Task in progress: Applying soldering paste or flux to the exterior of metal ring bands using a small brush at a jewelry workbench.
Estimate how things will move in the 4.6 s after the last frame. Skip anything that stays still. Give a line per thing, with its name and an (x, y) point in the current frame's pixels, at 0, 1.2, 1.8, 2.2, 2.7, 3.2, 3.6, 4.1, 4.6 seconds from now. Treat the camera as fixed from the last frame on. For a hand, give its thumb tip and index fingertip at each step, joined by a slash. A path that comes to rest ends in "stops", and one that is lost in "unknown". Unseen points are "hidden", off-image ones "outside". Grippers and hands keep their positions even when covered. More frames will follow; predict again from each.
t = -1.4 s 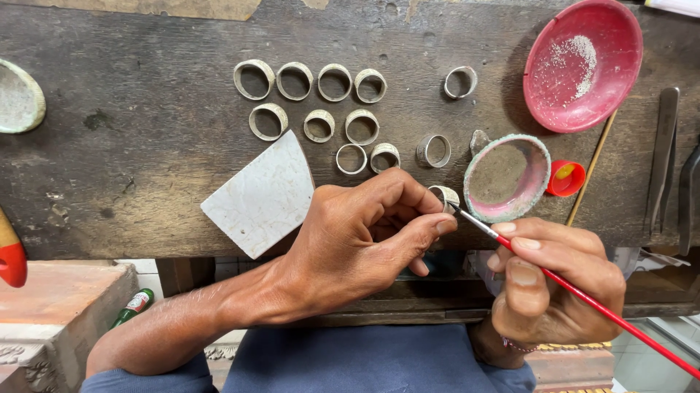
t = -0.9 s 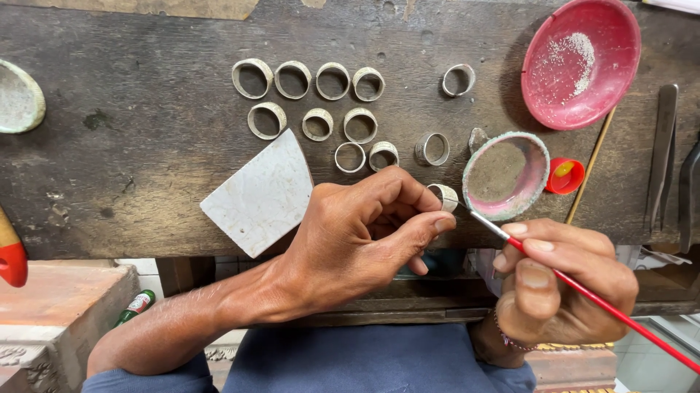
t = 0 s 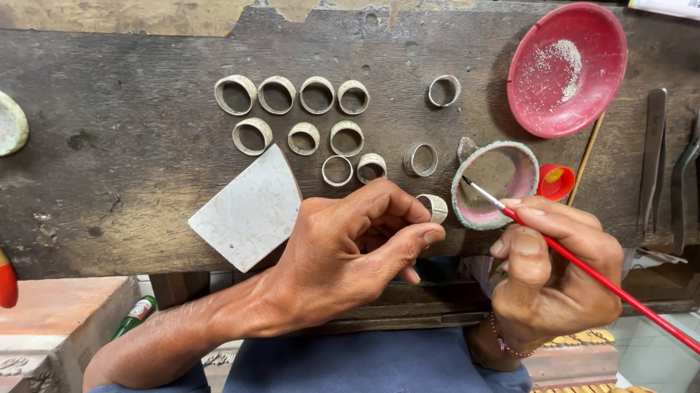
thin red-handled brush: (588, 270) (567, 304) (567, 302) (570, 304) stops
right hand: (530, 225)/(533, 217) (514, 263)/(519, 260) (515, 263)/(520, 258) (520, 264)/(523, 262) (518, 264)/(523, 262) (526, 265)/(531, 264) stops

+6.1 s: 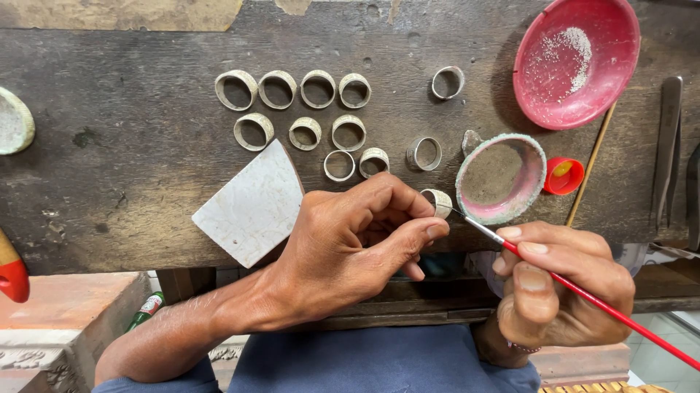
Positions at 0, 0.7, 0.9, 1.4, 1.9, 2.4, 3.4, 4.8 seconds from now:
thin red-handled brush: (584, 295) (598, 311) (593, 309) (589, 304) (590, 308) stops
right hand: (534, 258)/(540, 254) (548, 269)/(555, 268) (544, 272)/(548, 268) (539, 265)/(541, 261) (542, 271)/(546, 268) (542, 272)/(545, 265) (537, 271)/(540, 266) (540, 277)/(547, 272)

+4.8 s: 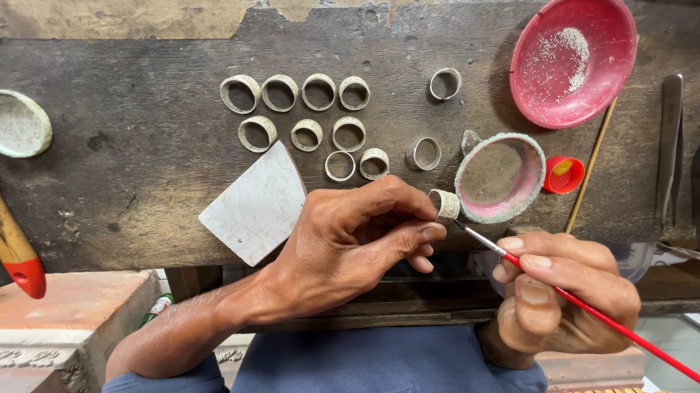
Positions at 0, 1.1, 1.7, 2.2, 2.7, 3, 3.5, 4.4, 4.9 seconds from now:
thin red-handled brush: (582, 306) (579, 308) (571, 307) (585, 311) (578, 302) (587, 307) (576, 304) (551, 298) (549, 305)
wide patterned ring band: (444, 205) (445, 206) (445, 209) (445, 208) (447, 212) (441, 220) (330, 153) (364, 113) (398, 106)
left hand: (439, 236)/(432, 228) (440, 238)/(431, 231) (442, 240)/(432, 235) (442, 240)/(432, 234) (443, 246)/(433, 239) (436, 254)/(431, 243) (346, 194)/(326, 186) (365, 143)/(364, 139) (410, 131)/(394, 141)
right hand: (536, 274)/(545, 269) (532, 277)/(543, 271) (526, 276)/(538, 269) (538, 279)/(547, 271) (556, 281)/(561, 281) (577, 293)/(580, 288) (563, 288)/(567, 286) (558, 273)/(542, 285) (537, 287)/(542, 287)

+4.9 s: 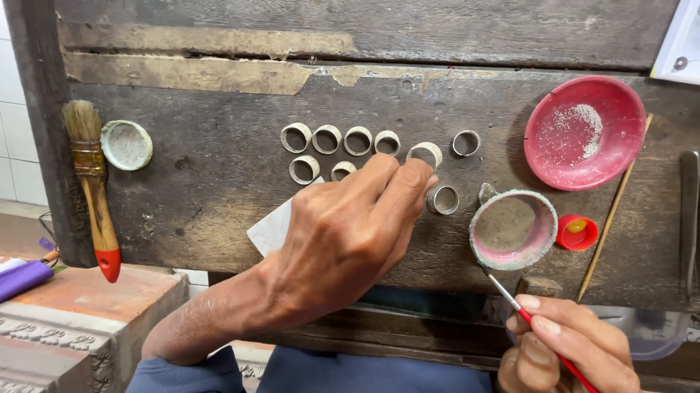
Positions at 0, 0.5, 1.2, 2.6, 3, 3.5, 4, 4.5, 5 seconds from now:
thin-rimmed patterned ring band: (371, 201) (371, 201) (371, 201) (371, 201) (366, 205) (411, 266) (411, 257) stops
left hand: (431, 179)/(417, 185) (413, 175)/(417, 192) (423, 196)/(411, 189) (365, 223)/(365, 201) (361, 227)/(365, 213) (400, 289)/(401, 276) (402, 280)/(410, 274) (398, 240)/(398, 218) (441, 151)/(452, 146)
right hand: (544, 332)/(550, 333) (544, 331)/(547, 338) (545, 331)/(548, 339) (564, 322)/(546, 332) (556, 333)/(549, 331) (557, 343)/(564, 339) (552, 333)/(558, 333) (552, 331)/(552, 330) (546, 336)/(547, 333)

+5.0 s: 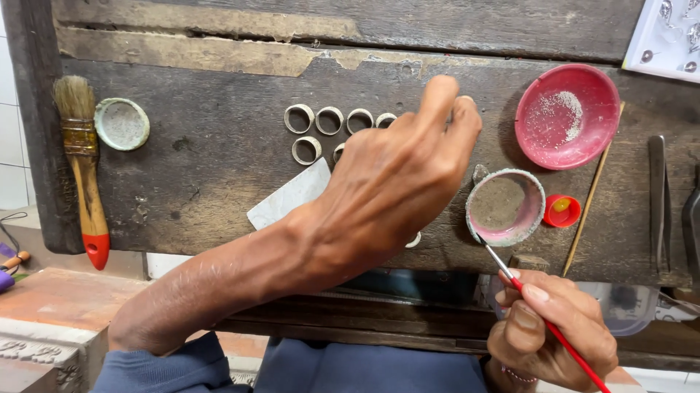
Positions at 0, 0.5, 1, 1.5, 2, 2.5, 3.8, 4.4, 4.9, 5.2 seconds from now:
thin red-handled brush: (548, 322) (551, 328) (553, 326) (553, 323) (553, 323) (553, 326) (565, 324) (594, 338) (590, 347) (595, 345)
dull silver ring band: (440, 180) (440, 180) (440, 180) (440, 180) (444, 178) (442, 179) (436, 199) stops
left hand: (441, 127)/(450, 122) (449, 147)/(446, 163) (398, 178)/(428, 155) (375, 204)/(398, 197) (421, 199)/(438, 181) (431, 199)/(434, 208) (376, 220)/(394, 203) (387, 219)/(390, 213) (400, 219)/(408, 204) (405, 217)/(410, 200)
right hand: (536, 303)/(537, 301) (537, 305)/(536, 304) (539, 299)/(538, 299) (539, 301)/(542, 299) (539, 300)/(542, 298) (537, 302)/(535, 296) (541, 290)/(539, 285) (551, 287)/(558, 286) (547, 289)/(549, 289) (550, 286)/(549, 282)

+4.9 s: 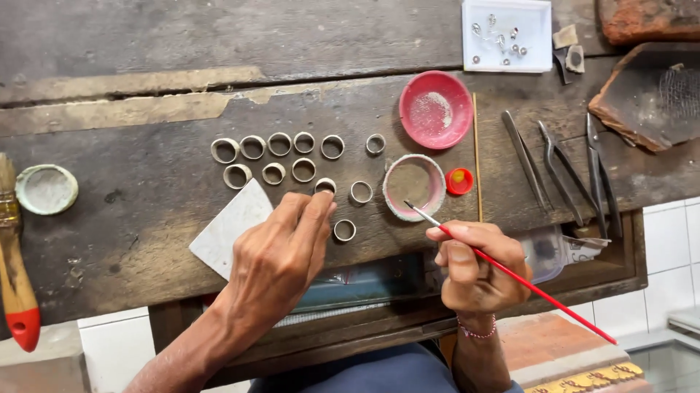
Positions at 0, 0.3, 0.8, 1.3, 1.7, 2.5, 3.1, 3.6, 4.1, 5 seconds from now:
thin red-handled brush: (503, 269) (506, 265) (501, 263) (494, 273) (462, 282) (370, 276) (453, 273) (447, 271) stops
small patterned ring band: (325, 188) (325, 188) (325, 188) (325, 188) (328, 193) (325, 191) (378, 239) (384, 248) stops
left hand: (329, 209)/(332, 193) (333, 206)/(333, 190) (328, 207)/(330, 196) (320, 205)/(323, 202) (322, 211)/(324, 204) (312, 220)/(309, 209) (359, 263)/(364, 253) (381, 278)/(372, 263) (377, 272)/(364, 268) (380, 273)/(369, 262)
right hand: (462, 235)/(461, 234) (462, 232)/(459, 228) (456, 231)/(453, 228) (453, 232)/(450, 232) (450, 250)/(440, 242) (357, 263)/(337, 246) (444, 245)/(426, 250) (434, 238)/(422, 243) (431, 236)/(420, 243) (427, 244)/(418, 243)

